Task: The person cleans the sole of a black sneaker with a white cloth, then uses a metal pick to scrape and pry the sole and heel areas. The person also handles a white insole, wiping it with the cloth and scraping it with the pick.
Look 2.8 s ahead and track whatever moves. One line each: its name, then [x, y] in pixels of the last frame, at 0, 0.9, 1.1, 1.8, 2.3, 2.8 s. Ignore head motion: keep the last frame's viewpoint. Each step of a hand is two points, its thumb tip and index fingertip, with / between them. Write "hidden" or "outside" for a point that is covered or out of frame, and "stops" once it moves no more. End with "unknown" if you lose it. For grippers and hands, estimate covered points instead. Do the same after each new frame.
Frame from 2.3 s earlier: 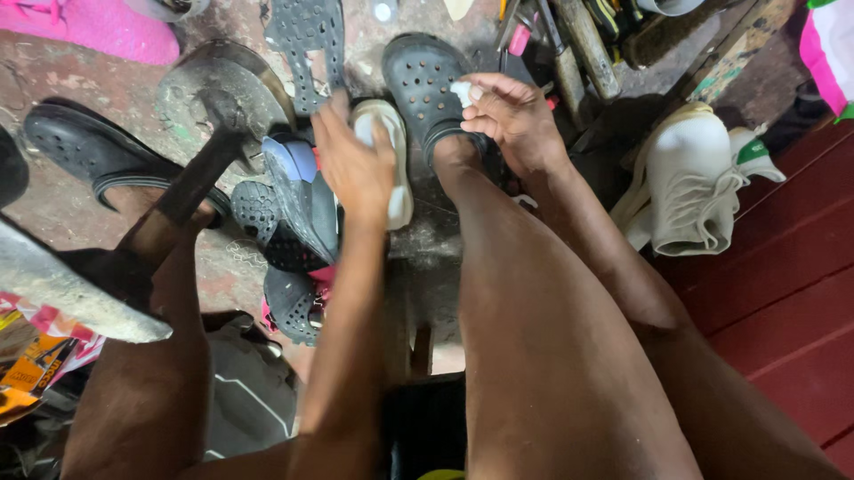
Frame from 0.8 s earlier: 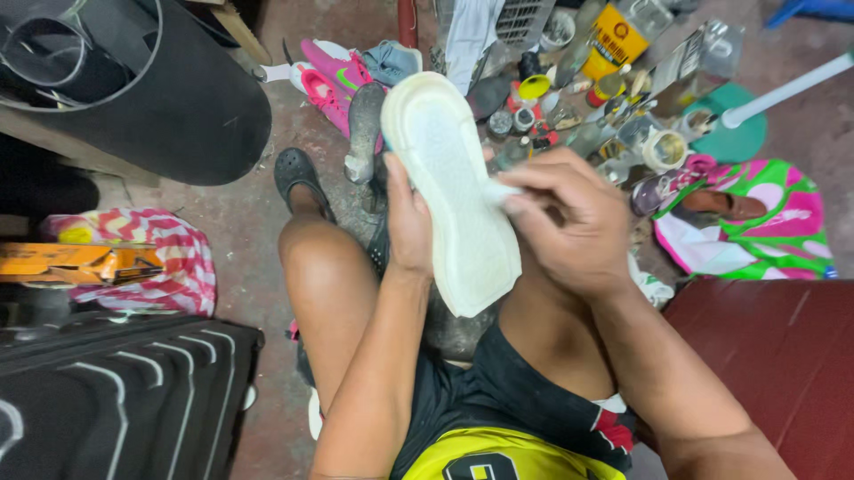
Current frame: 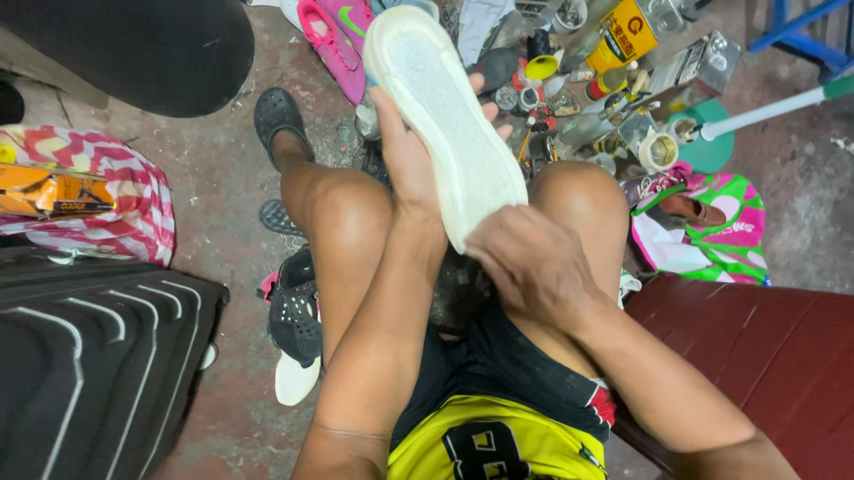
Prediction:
white insole: [447, 131] [515, 162] [493, 175] [500, 205] [459, 169] [314, 145]
left hand: [367, 98]/[452, 66] [459, 107]/[529, 91] [427, 100]/[500, 72] [458, 116]/[533, 106] [398, 109]/[488, 90] [195, 131]/[318, 64]
right hand: [478, 256]/[477, 245] [559, 134]/[573, 121] [535, 143]/[547, 134] [531, 88]/[539, 80] [475, 222]/[468, 213] [679, 169]/[684, 169]

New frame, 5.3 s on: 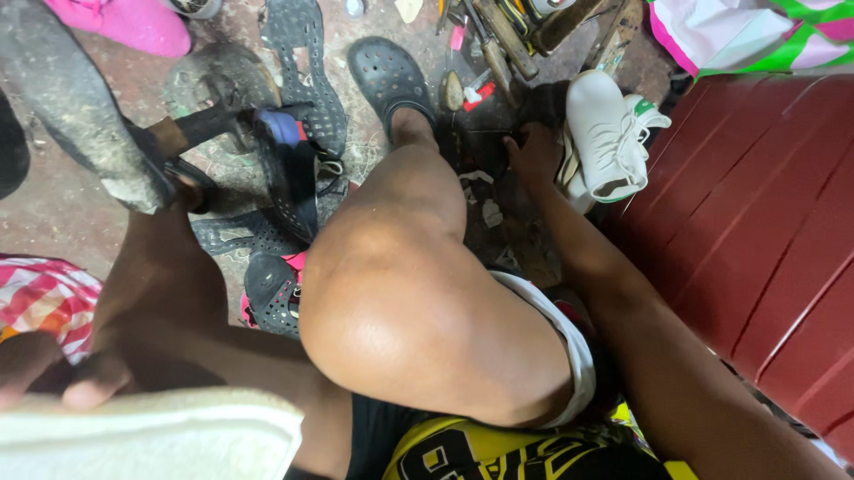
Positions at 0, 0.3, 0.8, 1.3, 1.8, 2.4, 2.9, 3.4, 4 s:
white insole: [147, 440] [125, 452] [39, 380] [125, 396] [271, 402] [294, 405] [282, 417] [283, 452] [233, 443]
scissors-like metal pick: hidden hidden hidden [510, 187] [559, 138] [339, 373] [397, 390] [460, 410] [504, 436]
left hand: outside outside outside outside [36, 400]/[187, 290] [72, 411]/[190, 305] [58, 432]/[190, 329] [51, 466]/[216, 409] outside/[62, 424]
right hand: [497, 127]/[522, 114] [495, 122]/[524, 115] [496, 120]/[523, 100] [488, 153]/[493, 168] [552, 156]/[547, 150] [365, 372]/[393, 388] [419, 388]/[431, 396] [495, 407]/[498, 423] [494, 454]/[500, 438]

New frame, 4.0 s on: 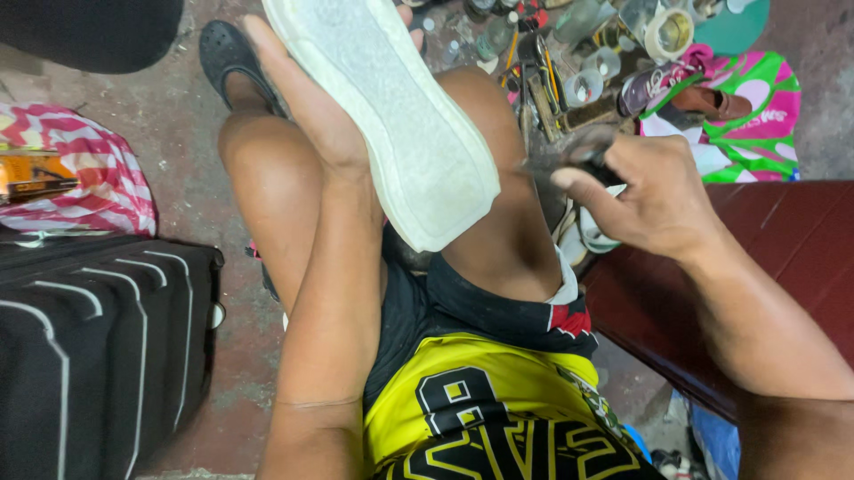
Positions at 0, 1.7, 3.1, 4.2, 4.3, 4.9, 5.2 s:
white insole: [387, 107] [399, 119] [464, 131] [465, 111] [467, 113] [453, 85] [439, 94]
scissors-like metal pick: [574, 157] hidden [604, 170] [587, 127] [593, 122] [531, 97] [506, 183]
left hand: [248, 26]/outside [249, 11]/[348, 21] [380, 149]/[377, 114] [399, 226]/[370, 120] [402, 225]/[360, 122] [423, 190]/[372, 102] [417, 183]/[359, 102]
right hand: [557, 186]/[567, 168] [534, 58]/[540, 57] [605, 182]/[623, 173] [573, 142]/[592, 134] [577, 136]/[605, 134] [532, 117]/[557, 110] [509, 194]/[532, 187]

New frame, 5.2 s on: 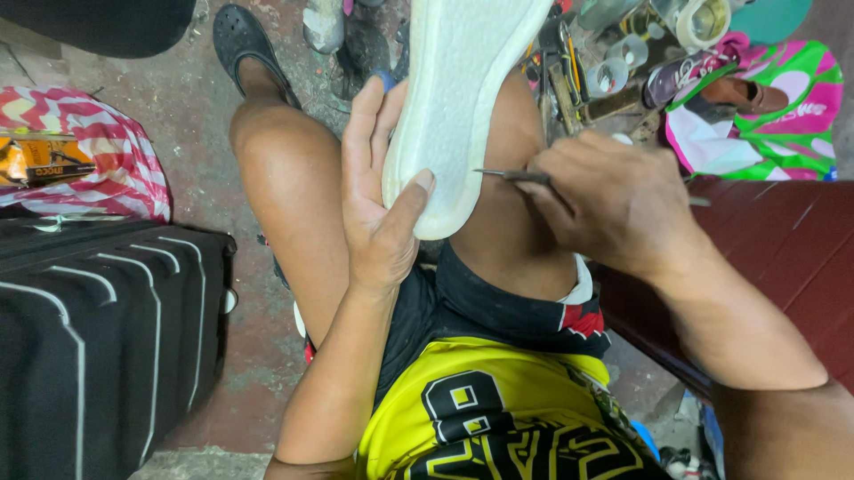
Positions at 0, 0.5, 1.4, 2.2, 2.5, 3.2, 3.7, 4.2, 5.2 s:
white insole: [456, 83] [435, 84] [394, 84] [423, 130] [419, 144] [419, 166] [425, 180] stops
scissors-like metal pick: [524, 177] [530, 186] [516, 193] [631, 125] [562, 167] [572, 104] [555, 84] stops
small clear plastic bottle: [470, 38] [470, 38] [470, 38] [470, 38] [470, 38] [470, 38] [470, 38] [470, 38] [482, 81]
left hand: [430, 178]/[370, 90] [361, 127]/[435, 67] [385, 148]/[358, 37] [412, 129]/[415, 122] [415, 153]/[412, 158] [434, 147]/[410, 128] [449, 81]/[446, 62] [477, 29]/outside [503, 56]/[495, 49]
right hand: [528, 190]/[553, 183] [533, 202]/[539, 186] [517, 214]/[518, 189] [626, 135]/[639, 141] [565, 154]/[575, 161] [572, 84]/[591, 71] [529, 100]/[540, 82] [532, 88]/[543, 83] [515, 32]/[509, 22]

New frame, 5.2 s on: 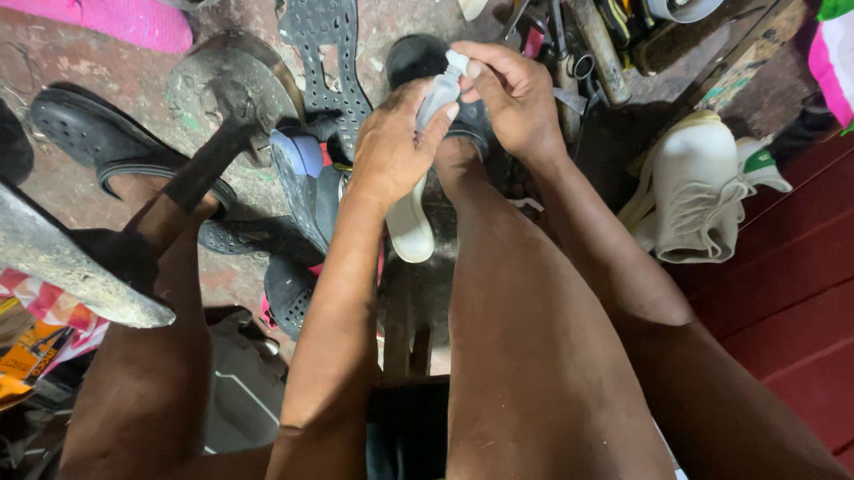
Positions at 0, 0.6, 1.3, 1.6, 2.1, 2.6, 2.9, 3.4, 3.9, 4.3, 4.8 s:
small white cloth wad: [459, 64] [456, 78] [473, 94] [481, 101] [546, 161] outside outside outside outside outside outside
black sneaker with blue heel: [307, 189] [307, 189] [307, 189] [307, 189] [317, 193] [352, 340] outside outside outside outside outside
small clear plastic bottle: [438, 100] [433, 104] [392, 12] [394, 8] [394, 8] [394, 8] hidden hidden hidden hidden hidden
left hand: [452, 111]/[437, 81] [443, 111]/[429, 96] [409, 4]/outside [298, 115]/[287, 103] [339, 205]/[279, 195] [387, 450]/[307, 391] outside outside outside outside outside
right hand: [461, 58]/[445, 35] [460, 69]/[450, 59] [470, 86]/[470, 86] [482, 92]/[484, 93] [556, 161]/[555, 161] outside outside outside outside outside outside

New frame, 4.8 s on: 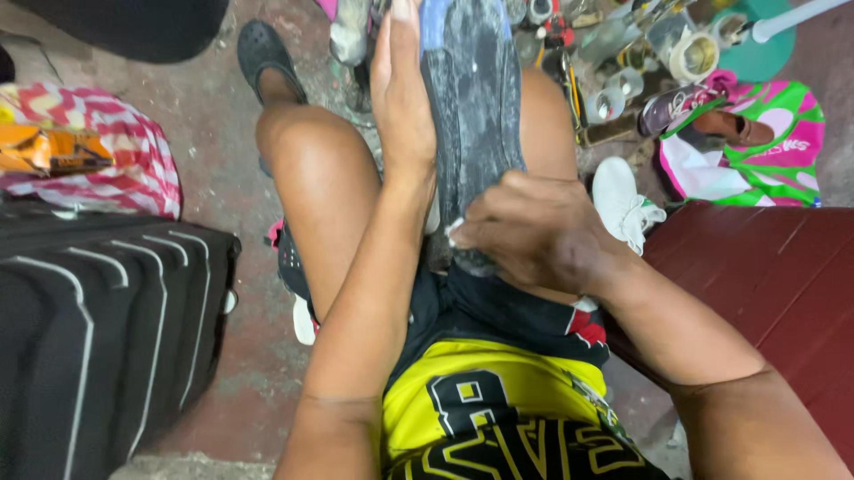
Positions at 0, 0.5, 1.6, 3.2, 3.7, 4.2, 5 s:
small white cloth wad: [456, 232] [464, 244] [441, 149] [573, 174] [542, 192] [543, 190] [483, 144]
black sneaker with blue heel: [474, 127] [474, 124] [452, 133] hidden hidden [445, 145] [465, 192]
left hand: [401, 9]/outside [381, 14]/outside [360, 34]/[400, 14] unknown
right hand: [481, 243]/[461, 240] [502, 260]/[476, 251] [447, 162]/[449, 150] [576, 184]/[586, 176] [543, 197]/[548, 190] [540, 194]/[544, 190] [489, 146]/[494, 137]

